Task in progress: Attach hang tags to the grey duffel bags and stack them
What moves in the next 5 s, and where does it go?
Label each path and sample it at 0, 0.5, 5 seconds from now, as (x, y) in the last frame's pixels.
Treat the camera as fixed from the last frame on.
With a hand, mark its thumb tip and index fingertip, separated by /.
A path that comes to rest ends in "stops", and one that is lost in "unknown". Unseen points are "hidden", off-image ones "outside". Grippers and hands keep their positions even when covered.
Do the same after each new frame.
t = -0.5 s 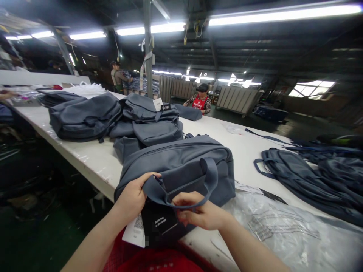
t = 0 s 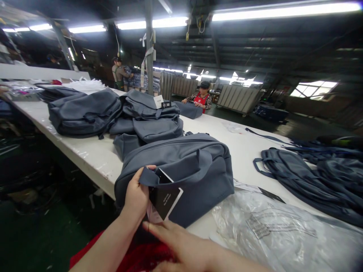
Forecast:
grey duffel bag: (176, 178) (174, 175) (187, 115)
black and white hang tags: (164, 198) (170, 202) (193, 108)
grey duffel bag: (298, 178) (298, 178) (311, 179)
left hand: (152, 171)/(154, 166) (156, 189)/(160, 177) unknown
right hand: outside/(142, 224) (177, 202)/(168, 190) (291, 186)/(298, 186)

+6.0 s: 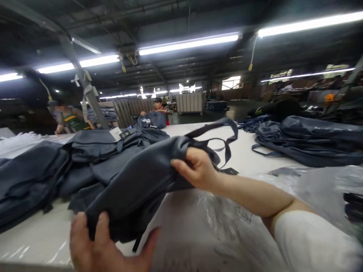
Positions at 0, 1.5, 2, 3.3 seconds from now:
grey duffel bag: (145, 185) (146, 190) (158, 192) (154, 190)
right hand: (173, 163)/(184, 171) (166, 150)/(168, 150) (167, 156)/(167, 156) (155, 159)/(156, 153)

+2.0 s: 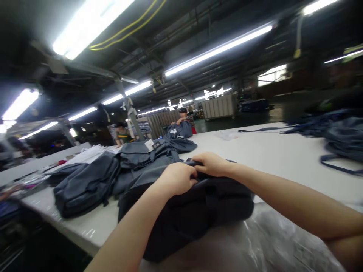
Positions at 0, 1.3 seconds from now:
left hand: (196, 180)/(197, 178) (126, 194)/(127, 193)
right hand: (195, 168)/(194, 168) (183, 170)/(184, 164)

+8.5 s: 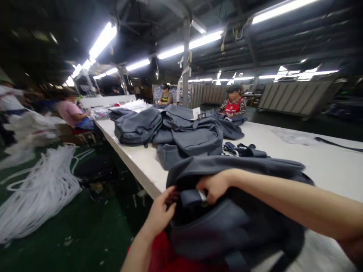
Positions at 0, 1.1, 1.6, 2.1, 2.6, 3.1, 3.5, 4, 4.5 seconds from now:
grey duffel bag: (233, 212) (230, 211) (226, 220) (226, 216) (222, 211) (223, 214) (226, 212) (228, 214) (231, 226)
folded grey shoulder strap: (193, 198) hidden hidden hidden (190, 197) (181, 207) (176, 204) (172, 203) hidden
left hand: (177, 203)/(176, 188) (170, 192)/(174, 190) (175, 209)/(179, 198) (180, 218)/(177, 193) (178, 205)/(179, 209) (159, 197)/(165, 206) (165, 208)/(168, 211) (168, 210)/(167, 214) (171, 212)/(171, 218)
right hand: (212, 208)/(204, 202) (199, 207)/(193, 201) unknown

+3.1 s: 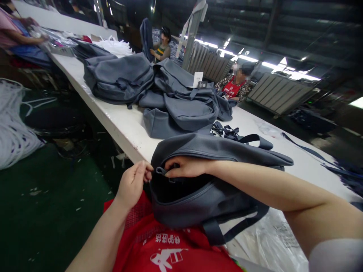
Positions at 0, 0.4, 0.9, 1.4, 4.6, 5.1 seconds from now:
grey duffel bag: (213, 185) (212, 182) (214, 184) (210, 192) hidden (210, 180)
folded grey shoulder strap: (169, 175) (162, 171) (158, 170) hidden hidden hidden
left hand: (146, 163)/(151, 172) (150, 173)/(152, 176) (152, 175)/(151, 178) (156, 177)/(154, 182) unknown
right hand: (165, 177)/(167, 178) (160, 175)/(159, 177) (153, 172)/(154, 174) (162, 177)/(162, 178) unknown

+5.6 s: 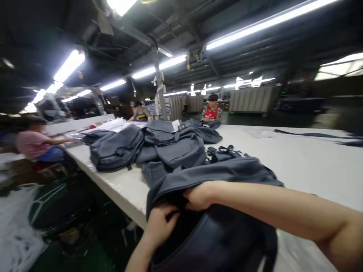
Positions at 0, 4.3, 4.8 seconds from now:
grey duffel bag: (216, 219) (193, 183) (193, 183)
black and white hang tags: hidden (294, 172) (262, 242)
left hand: (177, 213)/(181, 212) (255, 224)/(252, 210) (245, 222)/(242, 224)
right hand: (182, 213)/(181, 209) (312, 172)/(296, 172) (266, 217)/(256, 216)

